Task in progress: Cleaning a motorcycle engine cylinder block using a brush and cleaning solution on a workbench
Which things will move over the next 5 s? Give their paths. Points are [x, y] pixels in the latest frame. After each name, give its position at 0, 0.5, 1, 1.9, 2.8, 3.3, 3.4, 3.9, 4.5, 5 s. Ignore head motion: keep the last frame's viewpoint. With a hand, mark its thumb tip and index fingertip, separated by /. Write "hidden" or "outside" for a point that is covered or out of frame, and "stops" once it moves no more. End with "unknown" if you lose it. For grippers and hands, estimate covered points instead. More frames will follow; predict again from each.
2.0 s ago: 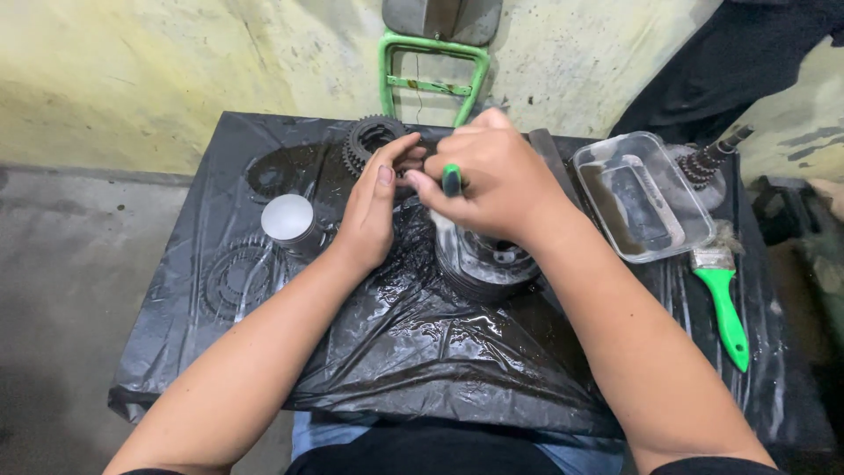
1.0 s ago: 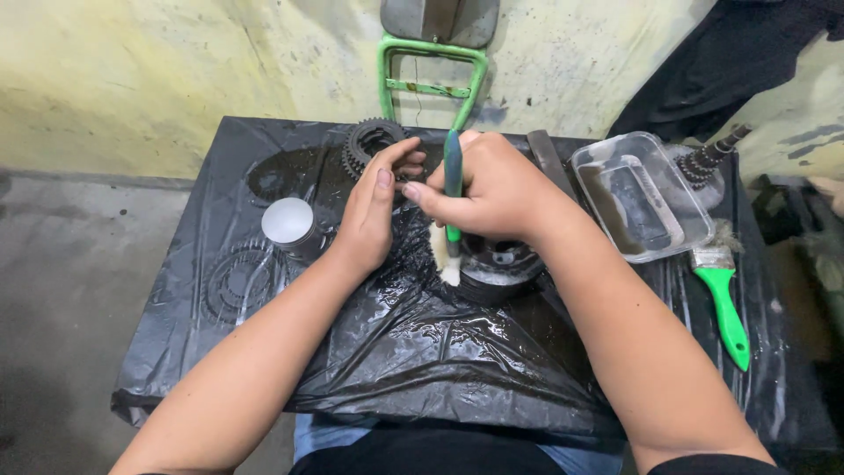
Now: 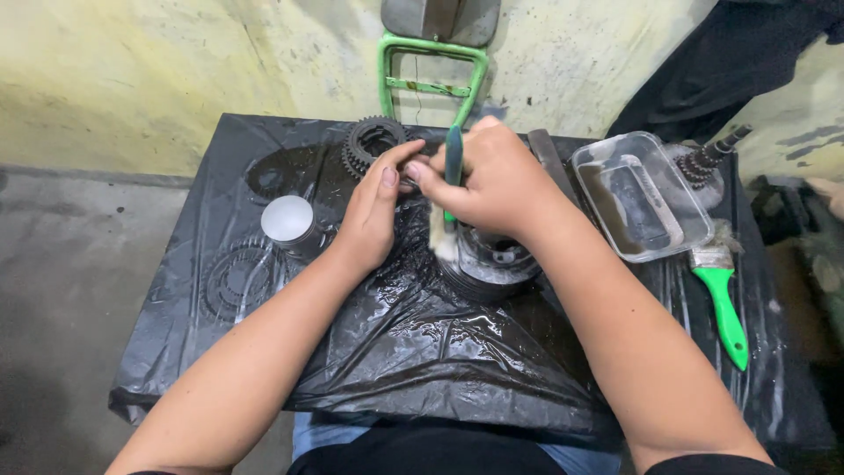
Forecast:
paintbrush with green and dark grey handle: [451, 195] [457, 172] [467, 156] [472, 159] [469, 155] [468, 159] [466, 160] [468, 171] [456, 213] [457, 219]
right hand: [414, 173]/[451, 200] [421, 158]/[453, 181] [431, 130]/[465, 168] [437, 123]/[490, 170] [433, 131]/[476, 166] [435, 137]/[463, 152] [447, 122]/[464, 151] [418, 171]/[454, 188] [409, 173]/[461, 221] [412, 180]/[471, 223]

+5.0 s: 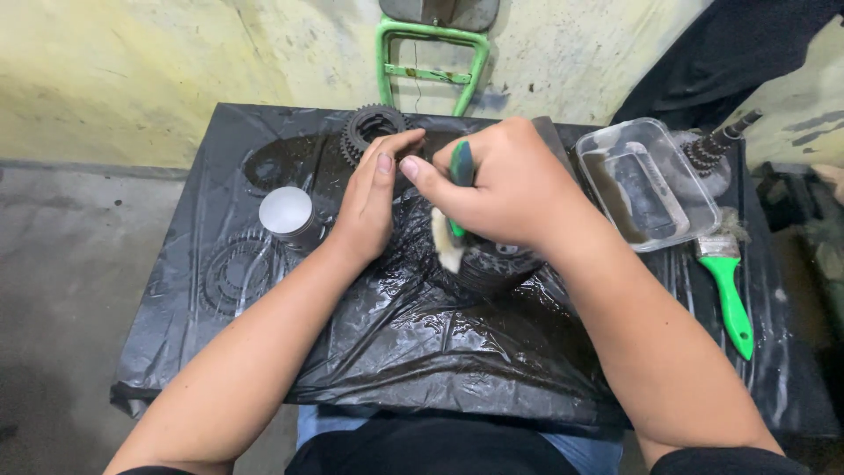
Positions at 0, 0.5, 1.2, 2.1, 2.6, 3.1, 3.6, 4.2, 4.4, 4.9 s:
paintbrush with green and dark grey handle: [459, 208] [459, 200] [470, 186] [464, 200] [463, 188] [457, 170] [459, 171] [478, 198] [477, 203] [485, 228]
right hand: [412, 168]/[473, 212] [404, 192]/[450, 211] [427, 144]/[439, 150] [430, 109]/[460, 178] [436, 90]/[469, 153] [440, 118]/[435, 150] [429, 123]/[410, 161] [501, 108]/[448, 161] [417, 157]/[430, 218] [423, 226]/[441, 274]

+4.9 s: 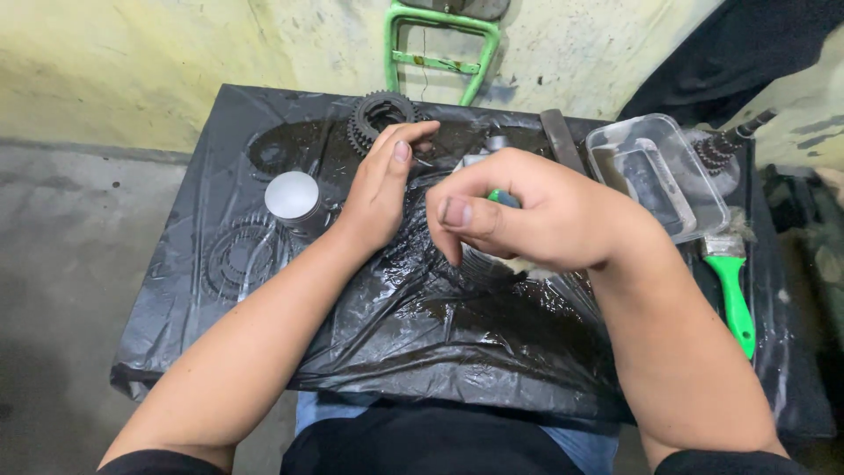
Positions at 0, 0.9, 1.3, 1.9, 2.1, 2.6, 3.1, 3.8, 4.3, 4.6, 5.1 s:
paintbrush with green and dark grey handle: [501, 218] [526, 208] [548, 193] [604, 128] [599, 131] [598, 132] [596, 129] [566, 145] [581, 138] [593, 124] [603, 106]
left hand: [402, 146]/[436, 128] [396, 144]/[433, 126] [403, 146]/[437, 131] [403, 145]/[441, 135] [402, 146]/[441, 138] [402, 147]/[443, 139] [401, 147]/[443, 143] [405, 147]/[446, 145] stops
right hand: [439, 213]/[452, 264] [480, 166]/[479, 262] [490, 166]/[502, 222] outside/[630, 78] [651, 8]/[612, 87] [654, 3]/[604, 87] [646, 3]/[604, 81] [537, 57]/[532, 124] [647, 6]/[590, 85] outside/[627, 66] outside/[668, 58]

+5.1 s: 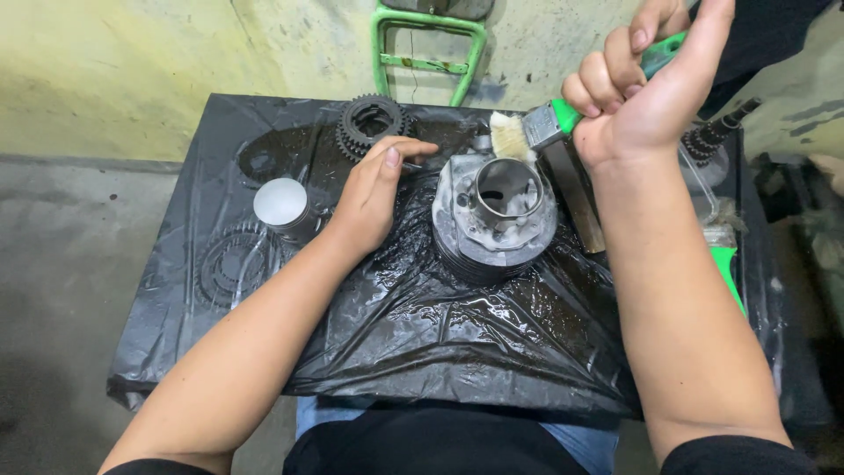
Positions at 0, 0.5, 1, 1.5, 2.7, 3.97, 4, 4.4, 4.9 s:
paintbrush with green and dark grey handle: [583, 103] [588, 91] [535, 106] [550, 118] [599, 114] [570, 133] [571, 133] [569, 133] [581, 123]
right hand: outside/[644, 53] outside/[657, 55] [631, 14]/[582, 86] [581, 3]/[579, 81] [646, 1]/[628, 89] outside/[593, 98] outside/[593, 98] outside/[582, 96] outside/[605, 86]

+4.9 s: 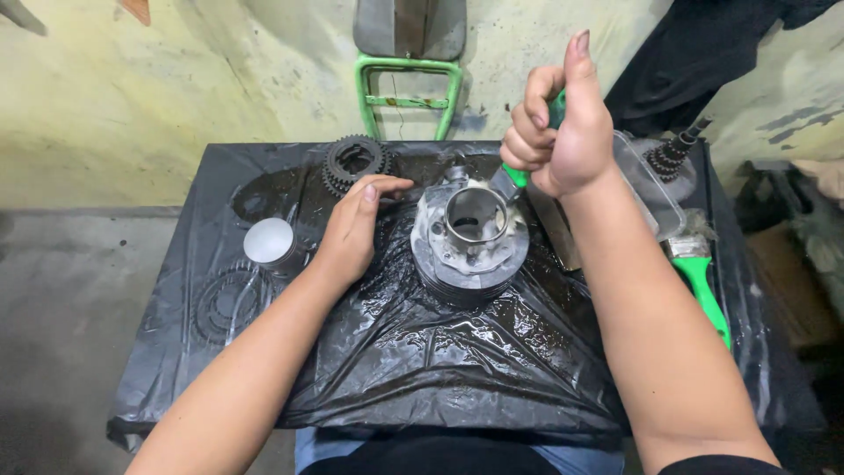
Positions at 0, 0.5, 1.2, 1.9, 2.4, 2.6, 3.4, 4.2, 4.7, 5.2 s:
paintbrush with green and dark grey handle: [527, 156] [534, 149] [529, 149] [556, 167] [525, 149] [515, 146] [486, 154] [497, 153] [493, 150] [458, 158]
left hand: [371, 188]/[410, 186] [367, 187]/[407, 185] [365, 189]/[406, 187] [368, 191]/[408, 188] [371, 190]/[409, 188] [364, 187]/[401, 175] [357, 187]/[391, 164] [356, 184]/[390, 163] [359, 184]/[392, 164] [353, 183]/[376, 152]
right hand: [584, 37]/[546, 122] [613, 39]/[569, 111] [595, 52]/[564, 114] [589, 55]/[576, 118] [615, 66]/[565, 118] [576, 68]/[546, 118] [494, 107]/[479, 142] [494, 116]/[487, 144] [493, 99]/[483, 138] [460, 136]/[454, 143]

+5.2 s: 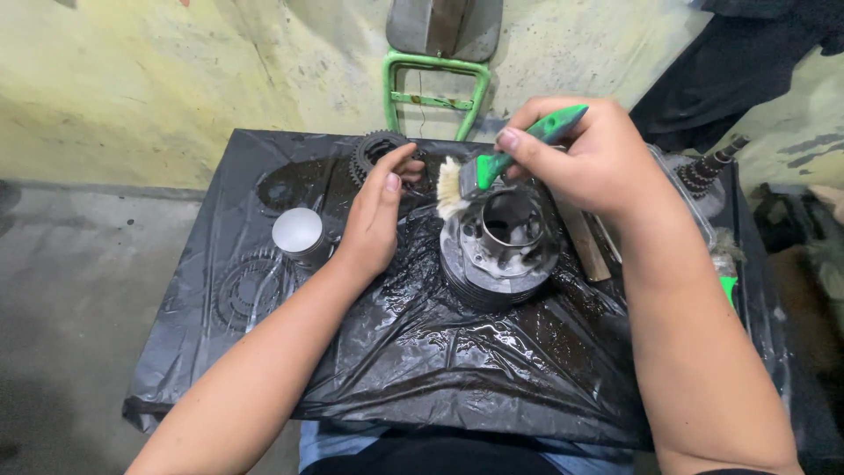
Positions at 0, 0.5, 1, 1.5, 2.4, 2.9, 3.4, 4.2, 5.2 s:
paintbrush with green and dark grey handle: [504, 160] [464, 243] [465, 220] [465, 201] [466, 200] [466, 205] [468, 199] [477, 195] [488, 184]
right hand: [508, 137]/[500, 144] [438, 206]/[470, 233] [450, 178]/[476, 214] [461, 158]/[484, 192] [454, 159]/[475, 194] [449, 170]/[474, 199] [452, 166]/[474, 193] [460, 164]/[500, 191] [478, 142]/[502, 175]

